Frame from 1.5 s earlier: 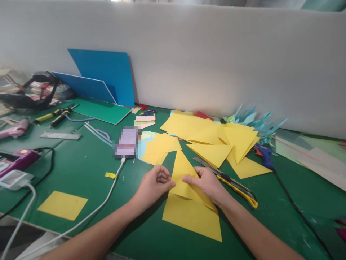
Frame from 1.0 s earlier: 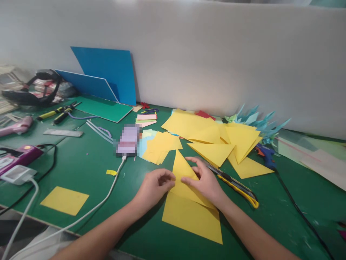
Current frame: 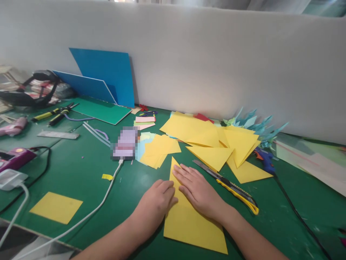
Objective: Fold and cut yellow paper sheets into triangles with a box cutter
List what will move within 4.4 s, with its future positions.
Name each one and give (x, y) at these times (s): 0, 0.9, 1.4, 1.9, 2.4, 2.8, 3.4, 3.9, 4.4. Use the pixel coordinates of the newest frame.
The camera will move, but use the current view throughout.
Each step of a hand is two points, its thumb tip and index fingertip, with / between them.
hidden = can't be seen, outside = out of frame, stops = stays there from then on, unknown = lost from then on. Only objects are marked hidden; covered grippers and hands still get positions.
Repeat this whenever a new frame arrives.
left hand: (175, 196)/(174, 195) (177, 208)/(176, 191) (171, 190)/(175, 189) (170, 190)/(174, 188) (170, 191)/(173, 188) (172, 190)/(176, 180) (173, 191)/(175, 180) (171, 188)/(169, 181) (171, 188)/(173, 177)
right hand: (178, 186)/(169, 172) (178, 187)/(169, 173) (179, 185)/(170, 170) (177, 182)/(170, 159) (182, 176)/(171, 161) (182, 177)/(171, 162) (181, 177)/(173, 164) (176, 182)/(169, 177) (186, 189)/(178, 185)

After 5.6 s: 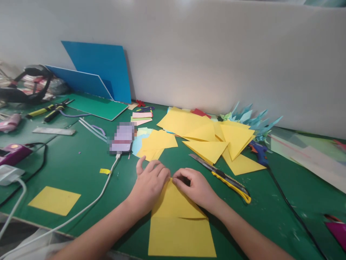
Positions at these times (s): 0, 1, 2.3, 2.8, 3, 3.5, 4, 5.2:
yellow paper sheet: (178, 220) (164, 189) (169, 171) (176, 174) (176, 174) (176, 172) stops
left hand: (165, 172)/(167, 180) (145, 155)/(147, 162) (170, 170)/(155, 155) (168, 166)/(164, 163) (170, 165)/(165, 162) (162, 159)/(160, 162) (164, 160)/(160, 165) (168, 165)/(164, 166)
right hand: (174, 179)/(174, 184) (185, 176)/(186, 178) (183, 172)/(186, 159) (185, 173)/(179, 163) (184, 174)/(179, 164) (186, 169)/(187, 172) (187, 167)/(189, 173) (187, 166)/(190, 173)

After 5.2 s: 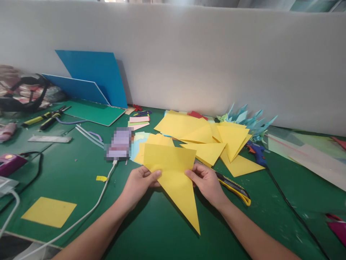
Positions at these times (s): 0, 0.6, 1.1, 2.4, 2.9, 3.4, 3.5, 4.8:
yellow paper sheet: (176, 176) (174, 174) (175, 175) (176, 169) (176, 174) (191, 151) (219, 143) (168, 183)
left hand: (165, 170)/(162, 171) (157, 163)/(155, 173) (147, 158)/(149, 158) (178, 184)/(172, 193) (177, 186)/(173, 184) (163, 177)/(157, 161) (157, 167)/(151, 157) (163, 181)/(167, 186)
right hand: (185, 170)/(188, 177) (184, 172)/(191, 180) (186, 171)/(191, 178) (185, 170)/(187, 175) (187, 170)/(187, 172) (194, 167)/(196, 171) (206, 163)/(206, 173) (181, 186)/(186, 192)

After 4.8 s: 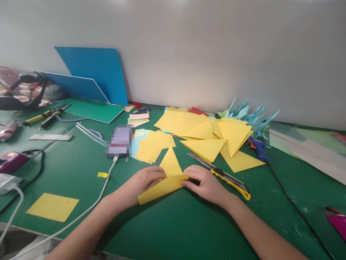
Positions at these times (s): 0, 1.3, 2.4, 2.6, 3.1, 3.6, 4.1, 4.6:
yellow paper sheet: (168, 179) (169, 175) (172, 175) (172, 175) (172, 175) stops
left hand: (163, 177)/(167, 182) (155, 179)/(167, 180) (159, 182)/(169, 182) stops
right hand: (181, 181)/(186, 187) (183, 175)/(182, 177) (184, 178)/(182, 182) (186, 182)/(185, 186) (189, 188)/(184, 191) (176, 196)/(170, 194) (168, 204)/(161, 196) (170, 203)/(164, 195)

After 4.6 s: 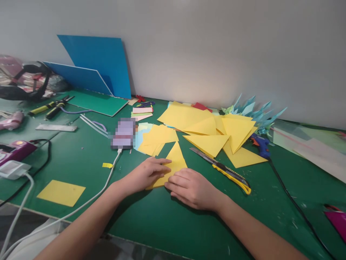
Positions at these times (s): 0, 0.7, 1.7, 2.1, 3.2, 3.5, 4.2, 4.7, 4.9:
yellow and black box cutter: (226, 171) (226, 171) (226, 171) (226, 171) (211, 171) (209, 175) (207, 177) (208, 180) (205, 180)
left hand: (162, 172)/(170, 172) (162, 172)/(171, 171) (161, 172)/(172, 170) (162, 170)/(170, 170) (166, 180)/(176, 172) (167, 182)/(175, 174) stops
right hand: (172, 193)/(165, 186) (194, 181)/(187, 182) (151, 204)/(144, 192) (169, 193)/(163, 185) (213, 174)/(204, 167) (207, 178)/(197, 172) (209, 181)/(196, 174) (210, 183)/(198, 177) (208, 184)/(195, 178)

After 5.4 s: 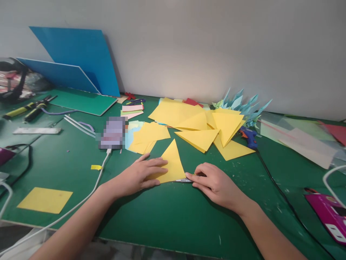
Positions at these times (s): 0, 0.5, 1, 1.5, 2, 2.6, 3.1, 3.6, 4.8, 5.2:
yellow paper sheet: (171, 165) (170, 166) (169, 166) (170, 166) (170, 167) (168, 166) (168, 166) (169, 167) (170, 177) (170, 179)
yellow and black box cutter: (192, 179) (188, 181) (183, 182) (180, 183) (176, 184) (166, 187) (164, 187) (164, 194) (221, 170) (221, 170)
left hand: (160, 180)/(169, 173) (157, 173)/(170, 173) (157, 174)/(169, 173) (150, 174)/(168, 174) (151, 173)/(169, 174) (151, 174)/(170, 172) (155, 175)/(170, 175) (153, 173)/(169, 175) (158, 192)/(169, 166) (160, 192)/(168, 162)
right hand: (194, 181)/(183, 177) (192, 183)/(181, 178) (187, 184)/(178, 179) (185, 185)/(176, 180) (182, 186)/(173, 179) (173, 189)/(166, 182) (170, 189)/(163, 182) (175, 195)/(166, 189) (182, 173)/(171, 155) (184, 164)/(176, 150)

